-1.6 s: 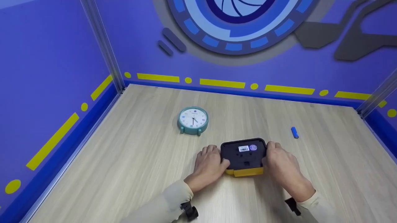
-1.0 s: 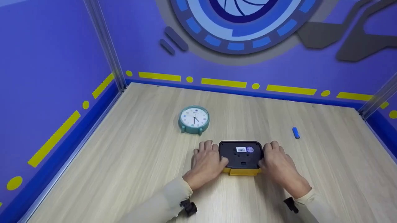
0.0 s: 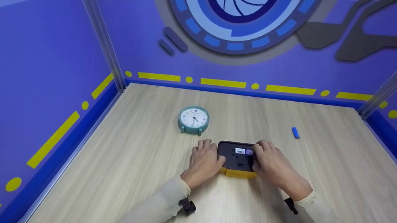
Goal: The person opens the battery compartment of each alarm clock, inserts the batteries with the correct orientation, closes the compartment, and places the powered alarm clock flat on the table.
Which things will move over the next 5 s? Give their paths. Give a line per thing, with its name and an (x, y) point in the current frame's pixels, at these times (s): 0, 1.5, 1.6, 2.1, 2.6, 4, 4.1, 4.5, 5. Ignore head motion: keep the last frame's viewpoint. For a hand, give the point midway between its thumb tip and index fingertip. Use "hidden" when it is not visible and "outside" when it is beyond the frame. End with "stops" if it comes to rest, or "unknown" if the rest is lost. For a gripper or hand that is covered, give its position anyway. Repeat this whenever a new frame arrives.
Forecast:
black battery cover: (240, 161) (239, 161) (239, 161) (237, 160) (237, 160) (239, 159) (241, 155) (252, 148) (263, 145)
right hand: (256, 158) (246, 163) (246, 163) (247, 164) (246, 164) (248, 161) (250, 160) (259, 155) (269, 151)

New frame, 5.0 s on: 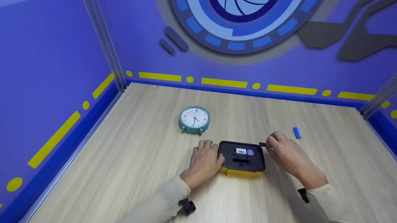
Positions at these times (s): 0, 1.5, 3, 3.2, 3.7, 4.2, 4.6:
black battery cover: (264, 145) (267, 152) (271, 153) stops
right hand: (270, 151) (273, 157) (296, 128) (298, 128) (301, 132) (298, 134) (299, 139)

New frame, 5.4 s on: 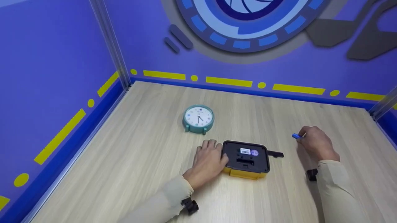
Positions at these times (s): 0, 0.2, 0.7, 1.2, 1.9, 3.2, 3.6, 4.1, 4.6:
blue battery: (297, 136) (296, 137) (295, 139) (295, 142) (293, 138) (274, 143) (266, 148) (256, 154) (249, 160)
right hand: (301, 141) (301, 141) (300, 144) (299, 145) (296, 140) (277, 146) (269, 151) (260, 157) (252, 162)

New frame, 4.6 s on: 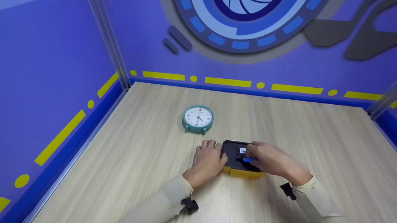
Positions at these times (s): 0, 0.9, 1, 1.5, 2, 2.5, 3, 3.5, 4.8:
right hand: (252, 162) (247, 163) (246, 164) (245, 164) (246, 163) (248, 163) (255, 154) (262, 154) (262, 159)

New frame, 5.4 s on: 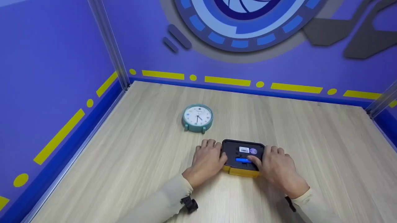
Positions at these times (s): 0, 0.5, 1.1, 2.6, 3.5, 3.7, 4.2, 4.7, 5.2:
right hand: (261, 159) (262, 160) (261, 160) (270, 158) (273, 155) (273, 155) (274, 154) (277, 154) (277, 152)

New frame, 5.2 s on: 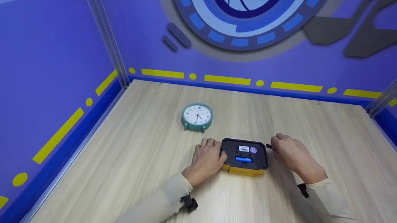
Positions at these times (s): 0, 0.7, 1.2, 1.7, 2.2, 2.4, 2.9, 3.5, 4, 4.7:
black battery cover: (269, 146) (262, 147) (254, 153) (248, 156) (243, 157) (242, 158) stops
right hand: (277, 151) (270, 153) (263, 157) (256, 159) (251, 162) (250, 162) (248, 162) (247, 161) (247, 162) (250, 153)

